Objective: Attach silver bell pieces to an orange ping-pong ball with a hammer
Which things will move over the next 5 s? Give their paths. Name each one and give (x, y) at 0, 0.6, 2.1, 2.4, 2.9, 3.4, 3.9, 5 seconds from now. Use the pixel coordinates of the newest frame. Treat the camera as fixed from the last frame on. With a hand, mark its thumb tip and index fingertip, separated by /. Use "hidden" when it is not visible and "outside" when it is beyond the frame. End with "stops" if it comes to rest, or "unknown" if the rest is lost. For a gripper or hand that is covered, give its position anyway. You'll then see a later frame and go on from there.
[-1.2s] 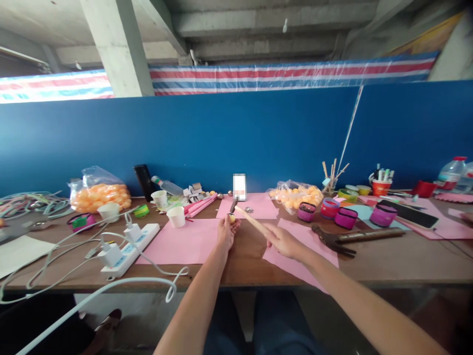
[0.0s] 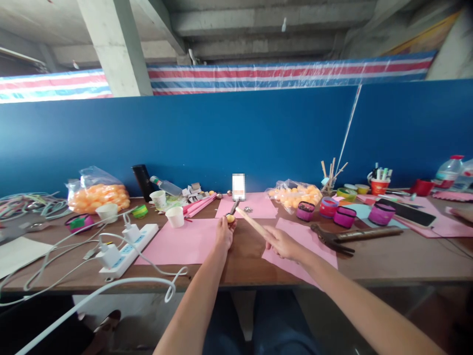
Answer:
small hammer with light wooden handle: (254, 223) (254, 225) (284, 221) stops
orange ping-pong ball with silver bell cap: (230, 219) (231, 220) (231, 220) (232, 220) (232, 220) (233, 220) (232, 221) (244, 223)
left hand: (225, 214)/(230, 216) (227, 215)/(230, 216) (227, 214)/(231, 217) (228, 214)/(232, 217) (228, 214)/(232, 217) (229, 215)/(232, 218) (229, 215)/(232, 217) (249, 228)/(245, 218)
right hand: (264, 232)/(259, 230) (265, 234)/(259, 230) (292, 223)/(290, 225) (291, 223)/(288, 223) (258, 221)/(257, 219) (250, 215)/(247, 212) (252, 215)/(250, 217) (253, 220)/(251, 223)

